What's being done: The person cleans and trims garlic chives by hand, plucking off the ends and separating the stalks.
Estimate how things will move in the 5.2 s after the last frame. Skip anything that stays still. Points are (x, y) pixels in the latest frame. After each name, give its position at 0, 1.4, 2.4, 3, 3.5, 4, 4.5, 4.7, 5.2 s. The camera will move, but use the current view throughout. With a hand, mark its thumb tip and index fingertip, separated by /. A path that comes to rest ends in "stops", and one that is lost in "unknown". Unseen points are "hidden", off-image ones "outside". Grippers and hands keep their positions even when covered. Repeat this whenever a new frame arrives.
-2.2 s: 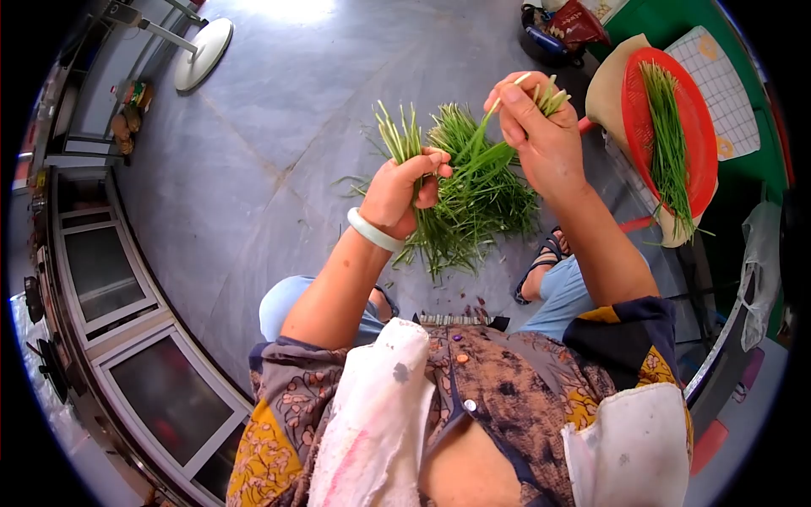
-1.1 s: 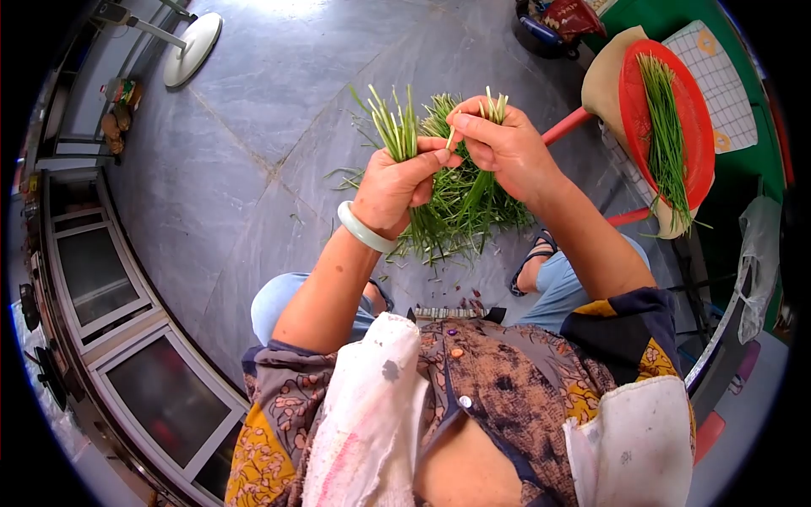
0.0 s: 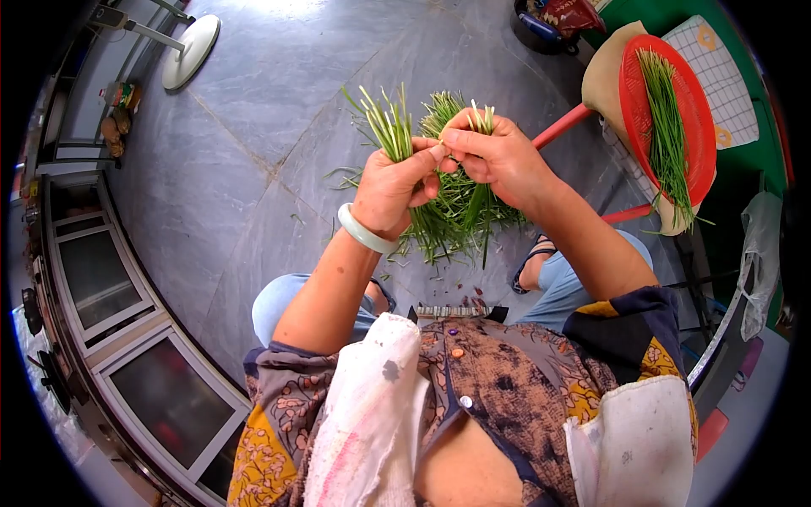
bunch of trimmed garlic chives: (482, 158) (485, 154) (486, 148) (499, 129) (484, 148) (487, 141) (523, 112) (499, 124) (488, 140)
left hand: (435, 146)/(444, 147) (433, 149)/(447, 149) (440, 153)/(442, 151) (445, 163)/(445, 163) (444, 161)/(447, 160) (443, 162)/(446, 161) (436, 163)/(440, 163) (434, 157)/(437, 156) (435, 156)/(441, 158)
right hand: (452, 134)/(452, 142) (456, 125)/(453, 139) (449, 130)/(449, 139) (474, 108)/(479, 118) (453, 134)/(455, 143) (458, 135)/(462, 135) (492, 94)/(497, 107) (463, 116)/(475, 137) (455, 133)/(453, 142)

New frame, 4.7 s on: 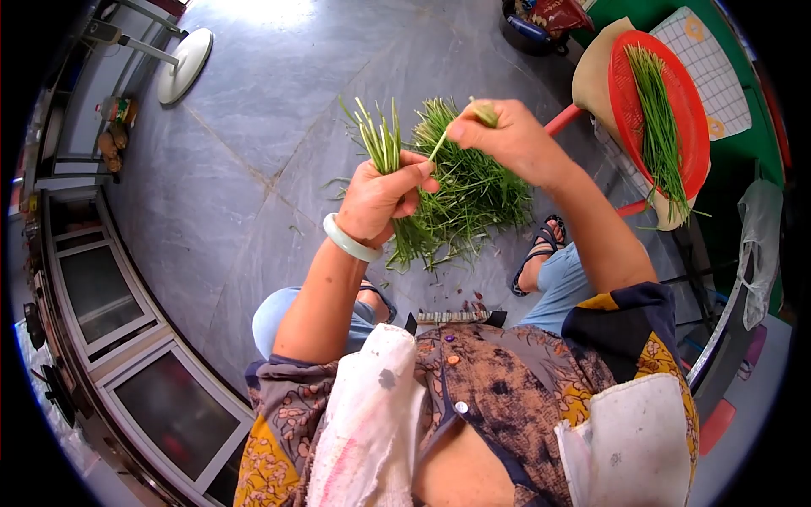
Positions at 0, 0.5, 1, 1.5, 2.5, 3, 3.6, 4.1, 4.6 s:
bunch of garlic chives: (390, 174) (394, 174) (396, 174) (396, 173) (407, 180) (404, 179) (408, 179) (421, 177) (424, 178)
bunch of trimmed garlic chives: (488, 129) (478, 146) (481, 140) (474, 148) (497, 121) (599, 85) (504, 135) (485, 134) (467, 145)
left hand: (426, 166)/(429, 164) (426, 164)/(432, 166) (423, 164)/(431, 170) (422, 162)/(432, 168) (437, 168)/(448, 176) (434, 175)/(442, 184) (442, 181)/(451, 164) (450, 181)/(460, 171) (450, 179)/(460, 175)
right hand: (452, 124)/(465, 143) (445, 140)/(443, 149) (453, 125)/(447, 137) (440, 137)/(442, 148) (488, 73)/(475, 98) (659, 49)/(645, 49) (491, 83)/(474, 100) (448, 109)/(442, 113) (435, 137)/(431, 144)

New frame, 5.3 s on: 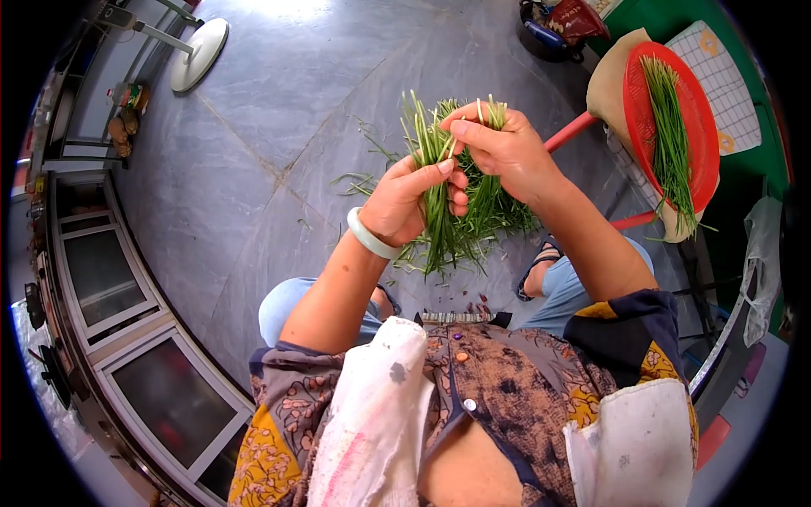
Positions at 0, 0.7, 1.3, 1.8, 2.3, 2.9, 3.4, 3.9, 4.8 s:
bunch of garlic chives: (435, 172) (425, 169) (350, 165) (403, 163) (405, 163) (393, 161) (411, 166) (410, 167) (423, 170)
bunch of trimmed garlic chives: (492, 146) (596, 90) (595, 108) (496, 138) (495, 131) (504, 130) (501, 148) (502, 136) (486, 154)
left hand: (446, 161)/(456, 158) (441, 170)/(449, 167) (345, 123)/(349, 124) (442, 154)/(444, 147) (443, 156)/(444, 154) (428, 150)/(433, 150) (441, 157)/(450, 162) (440, 161)/(449, 165) (448, 155)/(462, 162)
right hand: (461, 126)/(449, 131) (605, 38)/(590, 39) (595, 49)/(581, 55) (459, 111)/(454, 118) (470, 116)/(482, 120) (475, 134)/(470, 130) (461, 138)/(458, 152) (470, 127)/(466, 141) (459, 118)/(455, 139)

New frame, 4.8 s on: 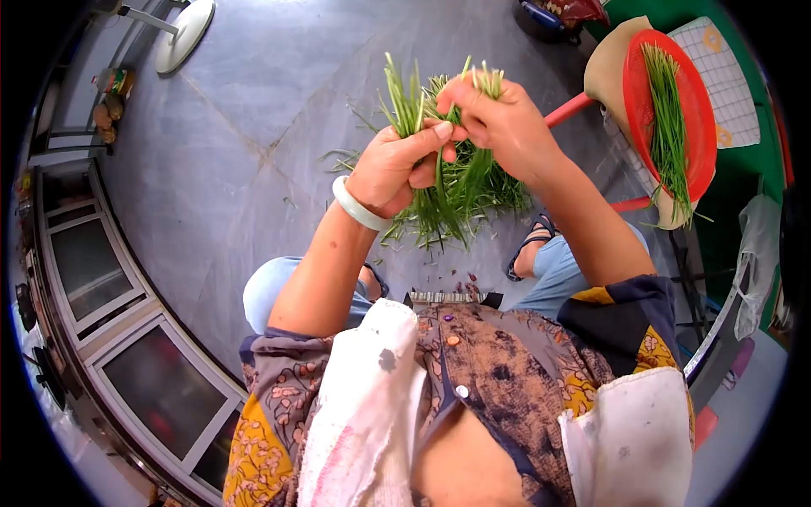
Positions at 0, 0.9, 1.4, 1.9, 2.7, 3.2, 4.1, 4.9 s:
bunch of garlic chives: (416, 142) (422, 162) (404, 163) (382, 161) (410, 155) (419, 163) (401, 136) (379, 142)
bunch of trimmed garlic chives: (484, 127) (608, 76) (623, 73) (639, 72) (489, 110) (536, 87) (498, 108) (459, 142)
left hand: (443, 127)/(458, 135) (452, 162)/(462, 177) (434, 161)/(442, 173) (404, 142)/(411, 150) (435, 158)/(454, 142) (445, 162)/(457, 166) (424, 116)/(440, 116) (394, 109)/(403, 111)
right hand: (456, 89)/(451, 110) (663, 42)/(651, 40) (684, 54)/(673, 46) (701, 65)/(690, 56) (451, 88)/(447, 96) (521, 31)/(517, 40) (472, 62)/(465, 73) (428, 143)/(432, 156)

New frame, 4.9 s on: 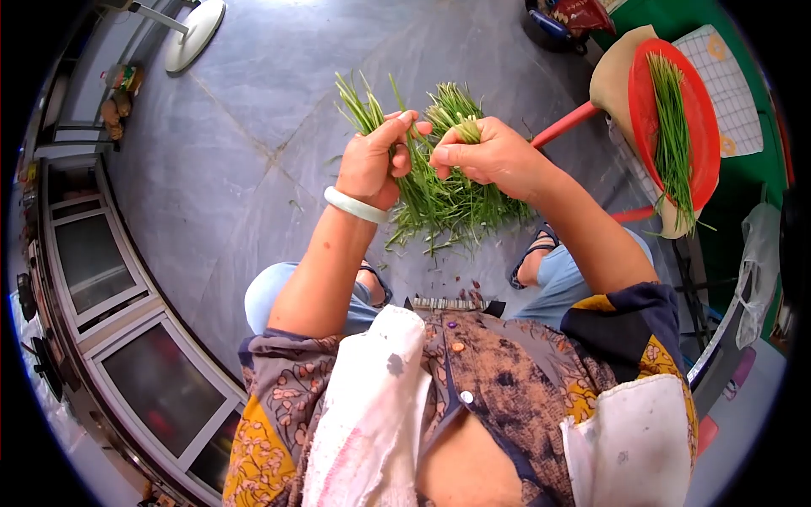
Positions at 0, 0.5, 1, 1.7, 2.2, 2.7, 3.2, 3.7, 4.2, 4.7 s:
bunch of garlic chives: (389, 147) (385, 149) (382, 144) (394, 146) (413, 151) (412, 149) (416, 153) (428, 156) (424, 158) (420, 159)
bunch of trimmed garlic chives: (469, 150) (477, 169) (470, 149) (476, 145) (482, 139) (490, 141) (508, 121) (488, 133) (490, 134) (496, 129)
left hand: (405, 115)/(413, 117) (395, 117)/(404, 118) (396, 112)/(406, 114) (417, 124)/(433, 129) (438, 137)/(455, 144) (443, 139)/(452, 142) (446, 142)/(456, 137) (450, 160)/(462, 147) (436, 132)/(455, 143) (435, 130)/(449, 138)
right hand: (438, 150)/(442, 162) (449, 141)/(448, 153) (449, 156)/(446, 163) (459, 150)/(479, 156) (451, 111)/(447, 123) (462, 104)/(457, 115) (488, 82)/(483, 98) (452, 115)/(456, 130) (451, 113)/(459, 130) (463, 98)/(465, 111)

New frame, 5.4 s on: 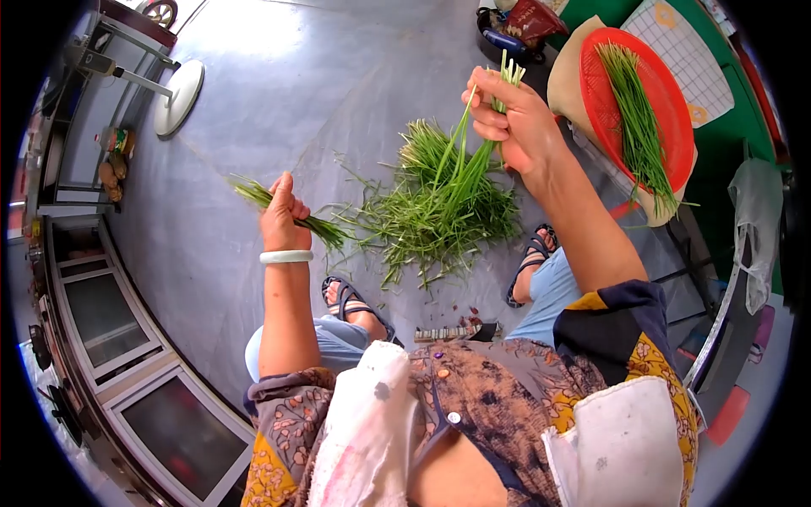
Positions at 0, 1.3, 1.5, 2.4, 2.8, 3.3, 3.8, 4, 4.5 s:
bunch of garlic chives: (291, 213) (358, 195) stops
bunch of trimmed garlic chives: (492, 133) (423, 173) (424, 173) (434, 177) (432, 174) (430, 174) (439, 160) (460, 134) (449, 152)
left hand: (278, 175)/(287, 176) (387, 177)/(391, 174) (388, 178)/(392, 177) (380, 176)/(386, 176) (387, 181)/(397, 184) (386, 185)/(399, 189) (390, 188)/(400, 193) (390, 189)/(401, 194) (383, 182)/(394, 186)
right hand: (480, 73)/(477, 90) (403, 175)/(404, 183) (406, 180)/(408, 186) (398, 170)/(403, 179) (399, 169)/(400, 181) (401, 171)/(405, 181) (416, 152)/(421, 152) (432, 127)/(439, 131) (422, 161)/(432, 159)

